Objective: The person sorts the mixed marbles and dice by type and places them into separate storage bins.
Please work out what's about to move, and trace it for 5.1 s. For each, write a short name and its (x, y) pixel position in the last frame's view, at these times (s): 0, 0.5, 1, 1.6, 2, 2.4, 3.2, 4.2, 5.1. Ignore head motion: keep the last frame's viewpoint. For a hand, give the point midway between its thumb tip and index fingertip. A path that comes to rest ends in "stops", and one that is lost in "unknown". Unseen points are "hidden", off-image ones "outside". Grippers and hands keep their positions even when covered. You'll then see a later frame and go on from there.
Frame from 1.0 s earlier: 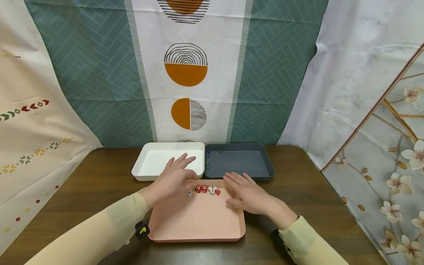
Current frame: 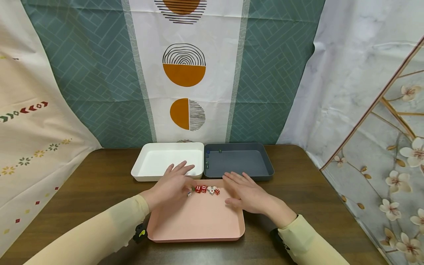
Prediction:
small green die: (193, 189) (191, 189) (190, 189) (190, 186) (191, 177) (197, 173) (209, 161) (214, 162) (213, 162)
left hand: (189, 190) (187, 189) (188, 192) (187, 190) (186, 181) (194, 176) (210, 164) (214, 166) (214, 167)

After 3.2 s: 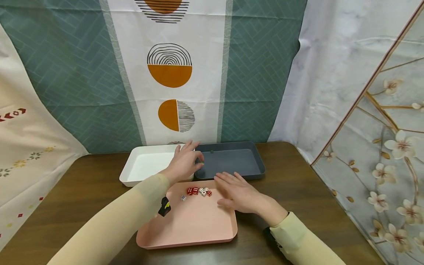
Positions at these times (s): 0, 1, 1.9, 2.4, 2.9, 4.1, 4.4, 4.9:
left hand: (201, 165) (206, 167) (205, 167) (200, 162) (193, 159) (170, 170) (162, 178) (156, 188)

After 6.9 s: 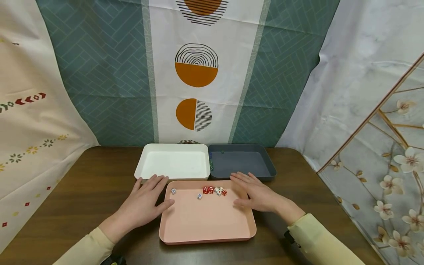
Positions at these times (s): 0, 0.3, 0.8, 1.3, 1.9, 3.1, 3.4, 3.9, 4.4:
small red die: (224, 193) (224, 193) (224, 193) (224, 193) (224, 193) (224, 192) (225, 192) (226, 188) (221, 178)

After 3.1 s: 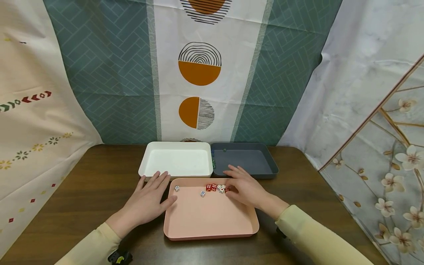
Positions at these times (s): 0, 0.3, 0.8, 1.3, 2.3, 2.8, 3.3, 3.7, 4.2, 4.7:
small red die: (227, 190) (227, 189) (229, 185) (224, 175) (206, 163) (201, 161) stops
right hand: (224, 193) (225, 193) (227, 188) (222, 179) (204, 166) (199, 165) stops

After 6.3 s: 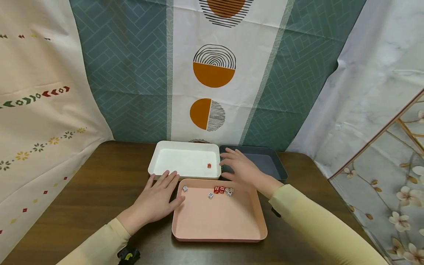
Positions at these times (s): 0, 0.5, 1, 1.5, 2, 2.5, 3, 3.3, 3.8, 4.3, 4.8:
small white die: (232, 190) (232, 190) (232, 190) (232, 190) (232, 191) (233, 193) (234, 194) (234, 194) (235, 191) (233, 183) (228, 178)
right hand: (220, 171) (226, 182) (229, 190) (230, 191) (230, 194) (232, 195) (232, 196) (233, 196) (233, 193) (233, 186) (227, 181)

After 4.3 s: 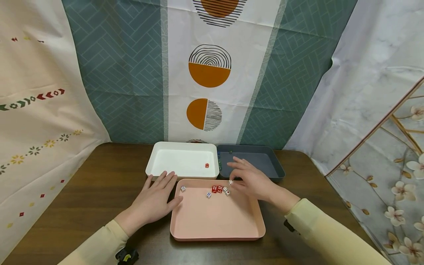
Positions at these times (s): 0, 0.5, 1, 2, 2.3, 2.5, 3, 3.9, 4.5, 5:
small white die: (231, 182) (226, 177) (217, 171) (207, 164) (205, 163) (202, 161) (200, 162) stops
right hand: (230, 185) (225, 180) (217, 174) (207, 167) (204, 166) (202, 165) stops

